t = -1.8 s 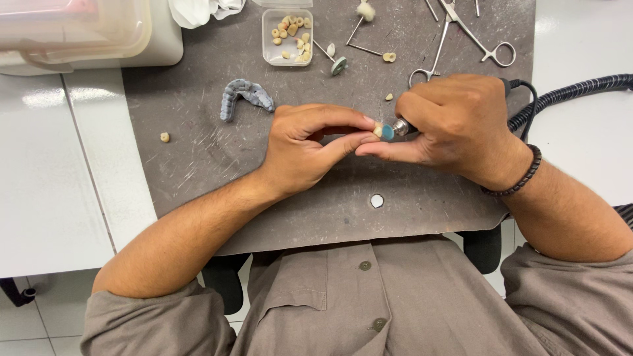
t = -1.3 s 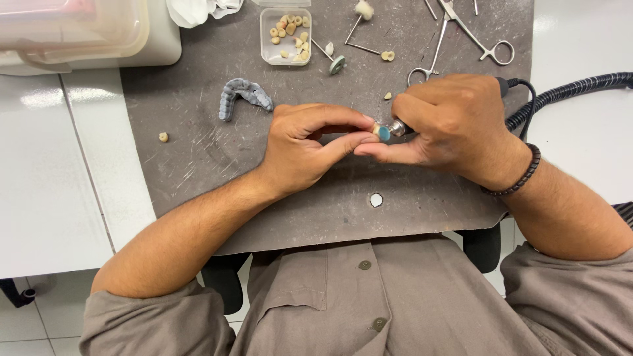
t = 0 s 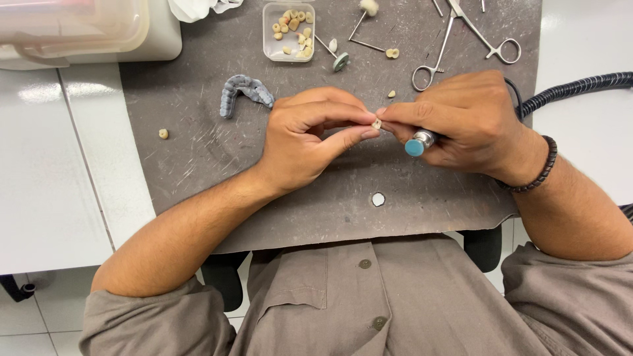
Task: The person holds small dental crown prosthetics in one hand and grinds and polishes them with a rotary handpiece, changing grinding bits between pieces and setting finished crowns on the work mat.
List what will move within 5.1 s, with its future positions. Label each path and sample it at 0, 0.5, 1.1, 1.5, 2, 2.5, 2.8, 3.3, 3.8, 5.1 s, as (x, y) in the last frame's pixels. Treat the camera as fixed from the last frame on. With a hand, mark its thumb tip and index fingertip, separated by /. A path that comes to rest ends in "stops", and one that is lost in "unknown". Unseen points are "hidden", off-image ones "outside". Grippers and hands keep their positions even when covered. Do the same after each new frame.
small ivory dental crown: (377, 124) (374, 125) (375, 131) (376, 133) (375, 134) (366, 128) (364, 129) (363, 132) (368, 126) (374, 131)
black rotary handpiece with blue disc: (426, 136) (418, 136) (402, 128) (401, 128) (402, 128) (415, 137) (408, 143) (407, 151) (415, 144) (413, 121)
left hand: (369, 132)/(373, 118) (368, 132)/(366, 118) (369, 142)/(369, 127) (371, 144)/(370, 128) (369, 143)/(369, 130) (368, 135)/(359, 125) (367, 133)/(357, 122) (366, 137)/(357, 124) (364, 132)/(361, 116) (370, 132)/(368, 123)
right hand: (386, 124)/(387, 114) (384, 138)/(397, 121) (366, 154)/(424, 125) (364, 154)/(428, 125) (364, 155)/(424, 127) (373, 140)/(406, 125) (367, 139)/(380, 119) (368, 143)/(375, 127) (370, 134)/(377, 120) (364, 148)/(410, 115)

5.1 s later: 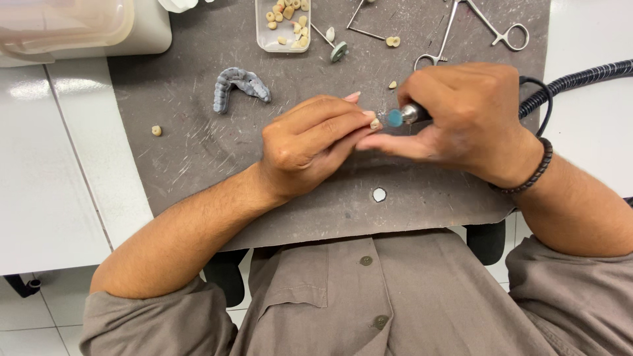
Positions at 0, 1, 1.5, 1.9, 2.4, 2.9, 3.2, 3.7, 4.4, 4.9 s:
small ivory dental crown: (375, 124) (376, 108) (379, 127) (383, 143) (384, 138) (382, 130) (381, 140) (384, 143) (383, 148) (381, 150)
black rotary handpiece with blue disc: (414, 113) (425, 133) (426, 134) (412, 133) (416, 134) (438, 139) (425, 134) (411, 136) (414, 137) (409, 147)
left hand: (370, 125)/(368, 115) (364, 119)/(373, 101) (371, 136)/(371, 116) (372, 154)/(377, 134) (375, 145)/(376, 126) (375, 138)/(375, 119) (371, 148)/(373, 128) (374, 153)/(378, 133) (371, 161)/(377, 137) (368, 165)/(373, 140)
right hand: (365, 141)/(412, 107) (376, 114)/(384, 99) (372, 149)/(408, 119) (366, 163)/(421, 127) (370, 155)/(420, 128) (388, 136)/(390, 121) (375, 164)/(427, 127) (372, 162)/(433, 129) (368, 159)/(429, 134) (366, 166)/(426, 139)

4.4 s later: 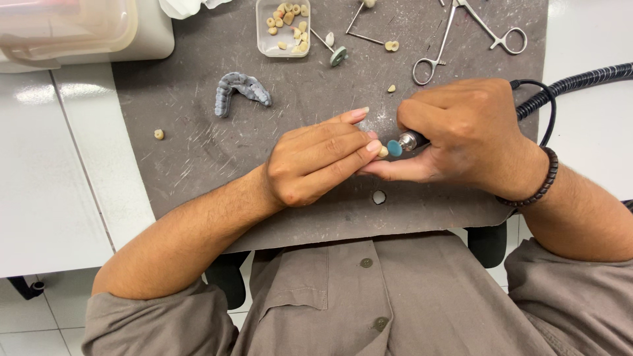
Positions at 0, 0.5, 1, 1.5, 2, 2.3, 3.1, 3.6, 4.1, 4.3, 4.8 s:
small ivory dental crown: (383, 151) (381, 153) (381, 155) (381, 155) (381, 153) (380, 155) (381, 155) (378, 153) (368, 138) (369, 130) (384, 153)
black rotary handpiece with blue disc: (413, 139) (408, 149) (411, 146) (409, 147) (408, 140) (407, 148) (410, 147) (420, 138) (428, 167) (422, 166) (415, 143)
left hand: (371, 164)/(376, 140) (368, 167)/(373, 143) (370, 169)/(373, 145) (370, 167)/(376, 143) (369, 164)/(373, 142) (370, 165)/(375, 144) (370, 167)/(374, 145) (365, 164)/(368, 145) (368, 137)/(364, 124) (368, 135)/(366, 121) (375, 160)/(385, 144)
right hand: (368, 162)/(428, 137) (366, 168)/(426, 142) (369, 171)/(428, 144) (368, 165)/(426, 142) (368, 165)/(432, 140) (368, 164)/(429, 142) (368, 171)/(432, 145) (369, 170)/(426, 134) (379, 137)/(381, 126) (377, 134)/(376, 122) (367, 177)/(429, 138)

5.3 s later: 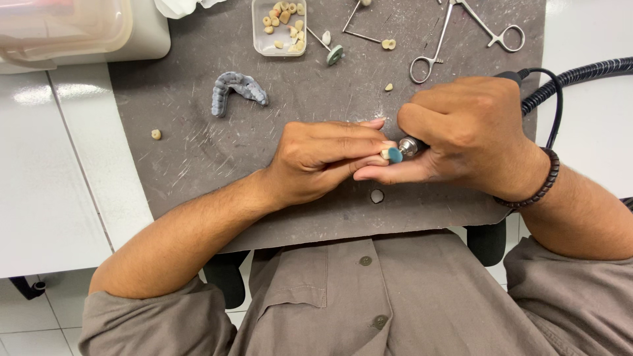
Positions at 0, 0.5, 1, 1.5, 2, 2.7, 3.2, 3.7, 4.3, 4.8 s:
small ivory dental crown: (385, 154) (384, 153) (382, 156) (381, 154) (380, 152) (378, 151) (378, 153) (374, 143) (374, 144) (382, 169)
black rotary handpiece with blue disc: (412, 145) (413, 145) (409, 150) (410, 146) (407, 152) (406, 148) (406, 149) (427, 156) (445, 160) (409, 156)
left hand: (377, 167)/(387, 146) (375, 164)/(385, 144) (375, 165)/(384, 147) (375, 163)/(383, 145) (373, 159)/(376, 144) (374, 159)/(376, 145) (374, 161)/(378, 144) (369, 149)/(375, 135) (370, 156)/(376, 144) (375, 171)/(383, 161)
right hand: (366, 175)/(436, 141) (366, 175)/(438, 142) (365, 174)/(437, 143) (364, 172)/(433, 143) (363, 172)/(429, 145) (363, 174)/(432, 145) (362, 172)/(430, 145) (369, 153)/(403, 135) (394, 149)/(387, 132) (370, 188)/(432, 145)

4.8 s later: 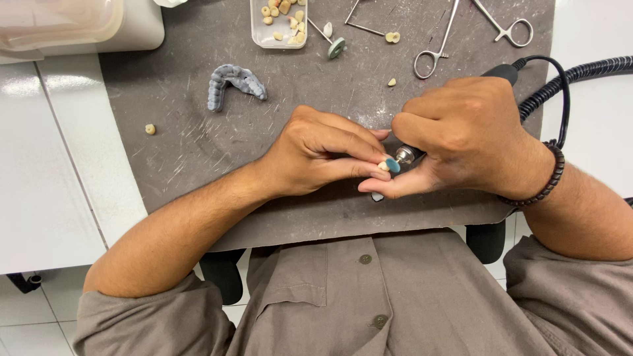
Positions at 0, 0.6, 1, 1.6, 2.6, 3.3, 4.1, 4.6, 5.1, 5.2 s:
right hand: (370, 186)/(435, 142) (364, 183)/(422, 146) (369, 184)/(436, 144) (370, 187)/(436, 146) (368, 186)/(432, 143) (367, 183)/(432, 146) (375, 174)/(441, 141) stops

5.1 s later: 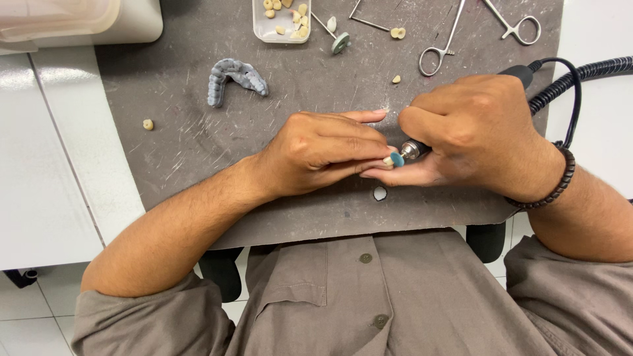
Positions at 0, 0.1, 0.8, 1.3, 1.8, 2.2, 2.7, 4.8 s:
small ivory dental crown: (388, 160) (388, 160) (389, 159) (381, 126) (377, 115) (379, 122) (380, 126) hidden
black rotary handpiece with blue disc: (415, 148) (417, 146) (418, 146) (457, 150) (446, 146) (447, 153) (446, 156) (491, 26)
left hand: (382, 169)/(388, 155) (382, 168)/(388, 155) (383, 165)/(390, 152) (376, 135)/(383, 125) (372, 126)/(373, 107) (371, 131)/(379, 116) (376, 138)/(384, 122) (394, 78)/(388, 67)
right hand: (376, 174)/(443, 140) (376, 173)/(445, 140) (375, 171)/(444, 138) (399, 126)/(390, 113) (390, 115)/(391, 103) (392, 117)/(384, 106) (389, 127)/(385, 116) (442, 29)/(451, 36)

